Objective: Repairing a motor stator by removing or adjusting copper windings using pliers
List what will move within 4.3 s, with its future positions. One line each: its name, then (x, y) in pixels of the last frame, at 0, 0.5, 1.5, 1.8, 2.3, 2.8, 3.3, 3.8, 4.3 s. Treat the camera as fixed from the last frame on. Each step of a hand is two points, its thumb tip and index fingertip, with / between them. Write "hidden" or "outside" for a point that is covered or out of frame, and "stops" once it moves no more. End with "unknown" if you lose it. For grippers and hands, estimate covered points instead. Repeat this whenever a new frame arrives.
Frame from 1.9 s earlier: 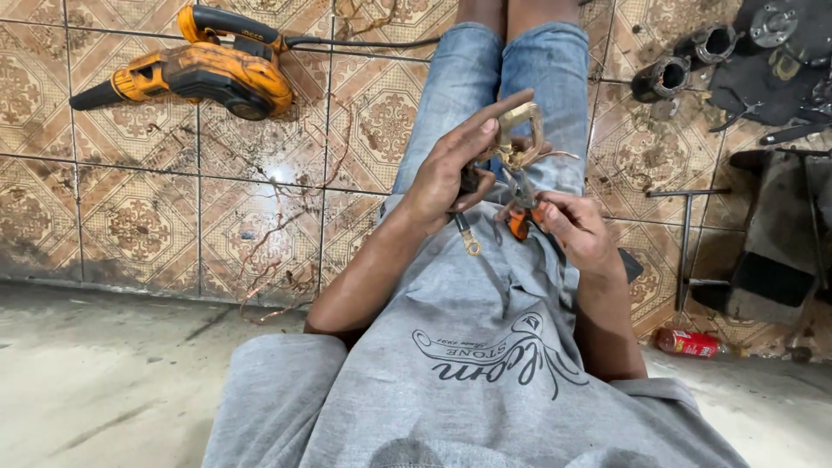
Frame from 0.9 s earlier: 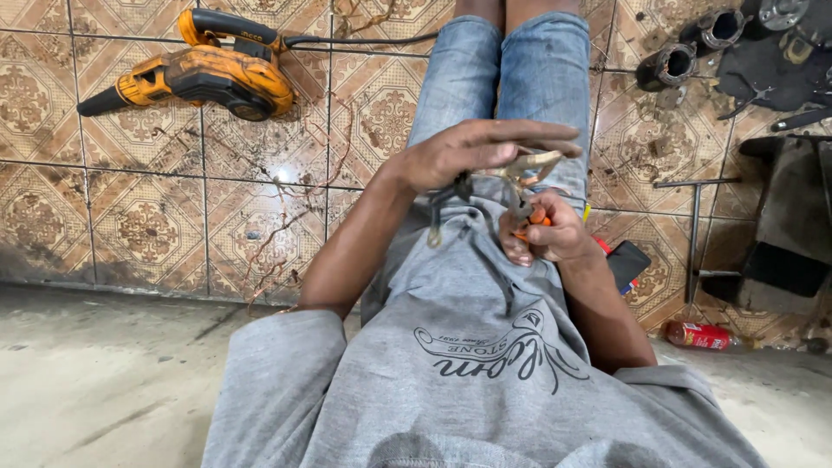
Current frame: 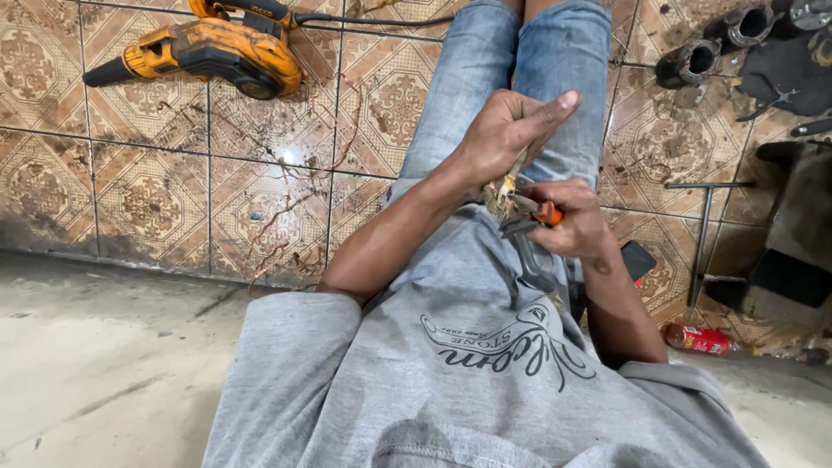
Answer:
copper stator coil with black cable lead: (502, 195) (492, 195) (492, 196) (492, 196) (494, 201) (512, 207) (523, 197) (403, 31) (383, 44)
orange-handled long-nose pliers: (538, 212) (534, 221) (512, 234) (503, 239) (508, 243) (527, 226) (552, 208) (679, 229) (458, 152)
left hand: (574, 97)/(524, 150) (553, 94)/(509, 149) (579, 96)/(532, 163) (575, 97)/(531, 165) (591, 107)/(536, 174) (603, 107)/(543, 161) (605, 109)/(543, 142) outside/(376, 8) outside/(339, 1)
right hand: (520, 231)/(521, 205) (504, 238)/(508, 231) (514, 251)/(509, 251) (522, 237)/(494, 234) (525, 224)/(509, 238) (523, 194)/(510, 236) (531, 221)/(531, 191) (678, 213)/(673, 215) (444, 167)/(468, 169)

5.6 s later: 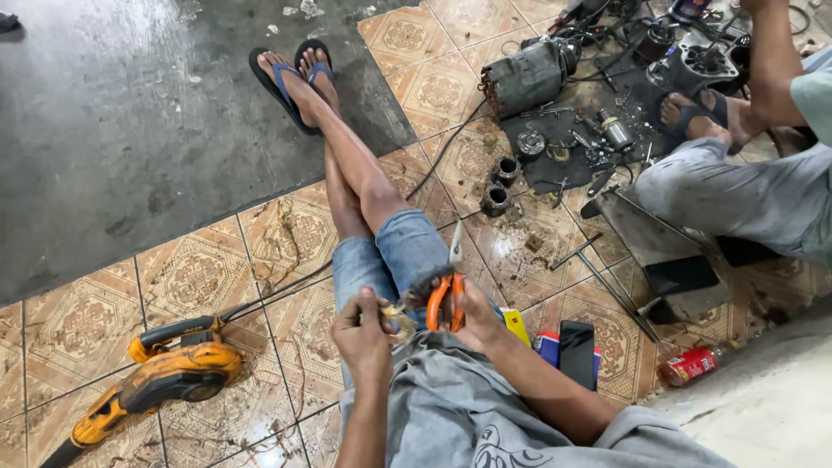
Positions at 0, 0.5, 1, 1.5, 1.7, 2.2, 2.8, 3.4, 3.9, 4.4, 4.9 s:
copper stator coil with black cable lead: (398, 315) (429, 319) (433, 317) (439, 316) (439, 317) (443, 318) (438, 329) (431, 324) (427, 314) (424, 311) (433, 315)
orange-handled long-nose pliers: (450, 286) (471, 287) (473, 287) (473, 284) (473, 284) (477, 283) (479, 293) (479, 301) (480, 296) (490, 300) (492, 281)
left hand: (366, 288)/(385, 304) (426, 310)/(430, 312) (427, 314)/(428, 312) (428, 319)/(429, 315) (433, 326)/(435, 315) (438, 322)/(433, 321) (426, 333)/(423, 307) (421, 332)/(416, 301) (419, 316)/(400, 282) (426, 317)/(392, 280) (427, 313)/(390, 286)
right hand: (462, 298)/(435, 287) (442, 309)/(453, 285) (442, 305)/(453, 287) (449, 293)/(454, 282) (454, 293)/(457, 279) (454, 299)/(459, 282) (444, 324)/(463, 295) (443, 326)/(465, 301) (436, 323)/(464, 294) (432, 308)/(469, 293) (440, 290)/(473, 275)

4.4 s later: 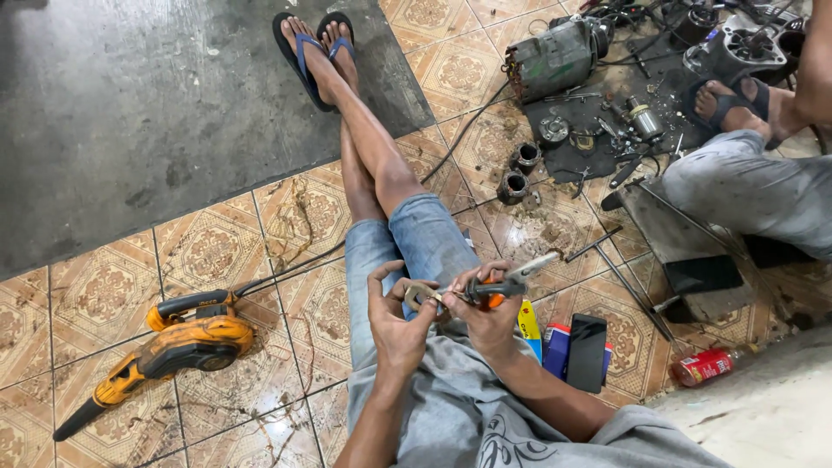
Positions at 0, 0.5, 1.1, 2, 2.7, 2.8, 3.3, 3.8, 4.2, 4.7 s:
copper stator coil with black cable lead: (433, 296) (442, 300) (457, 265) (425, 262) (442, 267) (443, 269) (444, 289) (436, 342) (436, 351) (436, 328)
orange-handled long-nose pliers: (502, 289) (505, 269) (532, 242) (486, 250) (480, 267) (482, 269) (485, 291) (494, 332) (478, 357) (474, 353)
left hand: (435, 302)/(401, 262) (436, 298)/(399, 269) (457, 282)/(425, 242) (423, 258)/(414, 263) (435, 267)/(430, 267) (436, 267)/(432, 267) (426, 282)/(425, 274) (404, 318)/(437, 314) (428, 351)/(429, 349) (437, 338)/(426, 336)
right hand: (441, 293)/(481, 280) (450, 275)/(486, 262) (475, 260)/(522, 240) (451, 258)/(472, 244) (444, 277)/(461, 271) (446, 281)/(463, 276) (442, 308)/(465, 286) (477, 347)/(450, 335) (454, 360)/(448, 355) (444, 355)/(445, 349)

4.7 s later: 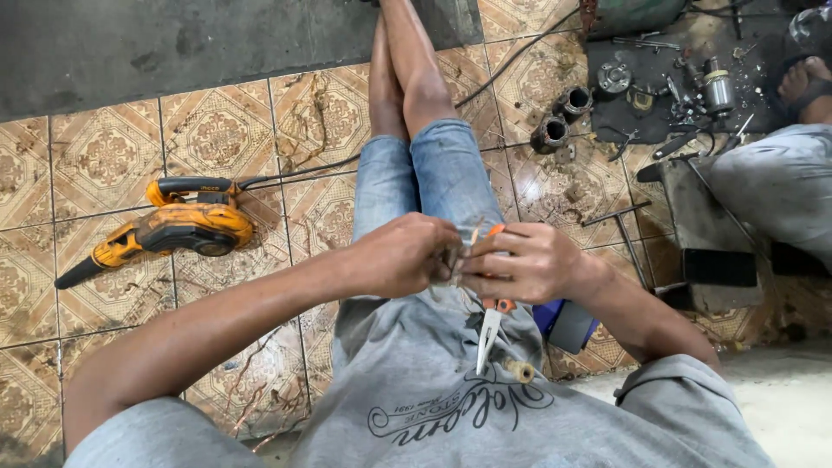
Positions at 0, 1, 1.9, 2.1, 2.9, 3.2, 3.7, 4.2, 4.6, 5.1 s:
copper stator coil with black cable lead: (458, 263) (492, 247) (465, 207) (474, 200) (478, 206) (485, 220) (492, 193) (479, 188) (488, 203) (491, 225)
orange-handled long-nose pliers: (495, 296) (544, 247) (505, 200) (507, 196) (526, 210) (523, 221) (534, 202) (539, 194) (550, 213) (551, 232)
left hand: (454, 272)/(443, 268) (464, 235)/(452, 245) (444, 194)/(449, 205) (448, 178)/(454, 190) (467, 195)/(477, 196) (457, 204)/(469, 218) (469, 219)/(483, 207) (456, 198)/(474, 201) (477, 216)/(472, 156) (473, 228)/(471, 222)
right hand: (463, 292)/(464, 285) (503, 278)/(504, 226) (458, 217)/(471, 218) (470, 206)/(478, 204) (465, 212)/(485, 202) (462, 230)/(479, 218) (480, 203)/(490, 202) (487, 192)/(505, 187) (495, 210)/(512, 197) (491, 233)/(511, 223)

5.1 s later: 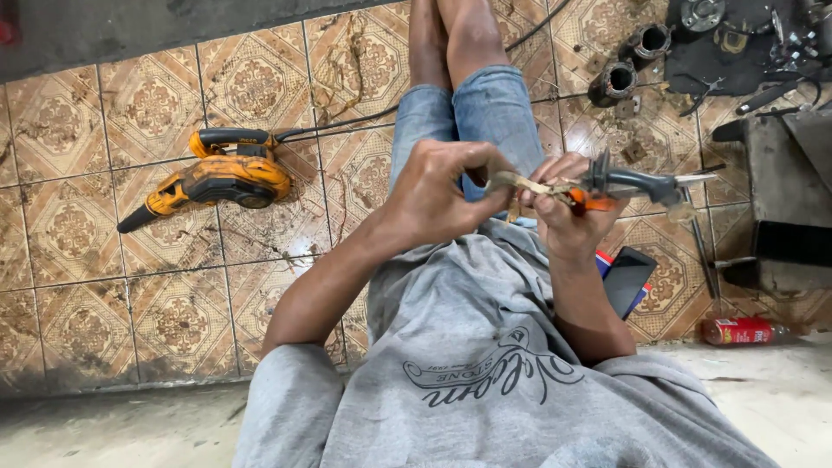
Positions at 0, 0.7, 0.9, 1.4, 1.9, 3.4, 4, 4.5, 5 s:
copper stator coil with black cable lead: (530, 186) (530, 236) (528, 248) (501, 253) (520, 200) (501, 205) (479, 242) (508, 172) (528, 162)
orange-handled long-nose pliers: (601, 196) (598, 207) (586, 211) (550, 213) (591, 196) (574, 206) (551, 223) (558, 202) (588, 192)
left hand: (510, 189)/(509, 183) (518, 250)/(527, 200) (508, 223)/(513, 236) (479, 243)/(472, 246) (471, 201)/(480, 182) (487, 219)/(496, 201) (472, 249)/(478, 239) (502, 201)/(495, 164) (501, 179)/(510, 174)
right hand: (530, 195)/(554, 184) (533, 249)/(556, 228) (532, 257)/(542, 238) (508, 260)/(516, 245) (523, 205)/(538, 193) (499, 217)/(533, 200) (484, 251)/(512, 235) (504, 188)/(547, 172) (528, 169)/(571, 160)

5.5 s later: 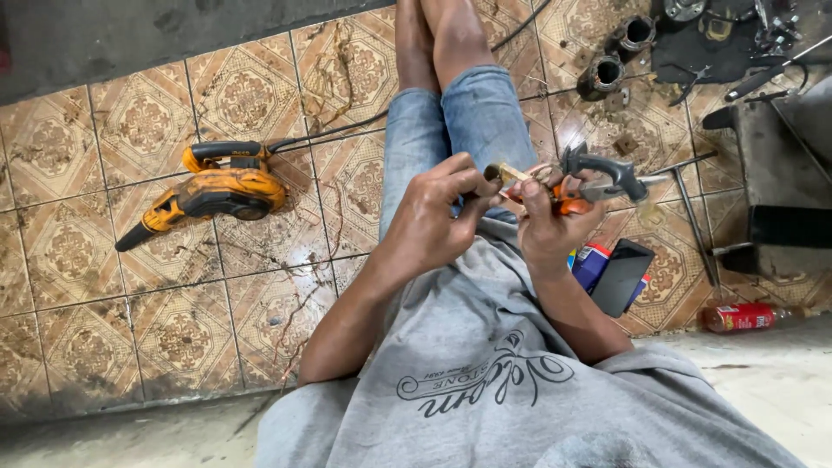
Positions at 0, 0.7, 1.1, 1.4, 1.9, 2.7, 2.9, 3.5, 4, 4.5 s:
copper stator coil with black cable lead: (515, 174) (496, 215) (493, 218) (491, 229) (490, 256) (488, 271) (491, 274) (492, 296) (487, 274) (487, 302)
orange-handled long-nose pliers: (577, 199) (569, 207) (576, 212) (568, 210) (541, 227) (540, 232) (538, 233) (528, 253) (525, 259) (523, 266)
left hand: (497, 193)/(494, 196) (485, 228)/(477, 218) (476, 217)/(469, 217) (489, 237)/(502, 220) (474, 248)/(461, 245) (471, 270)/(458, 272) (479, 272)/(465, 277) (489, 307)/(489, 305) (481, 281)/(483, 282) (480, 302)/(478, 299)
right hand: (526, 178)/(568, 169) (502, 227)/(525, 215) (492, 231)/(526, 205) (496, 244)/(520, 226) (502, 265)/(514, 242) (497, 281)/(497, 248) (501, 278)/(503, 250) (507, 307)/(497, 282) (510, 297)/(501, 269) (499, 306)/(499, 291)

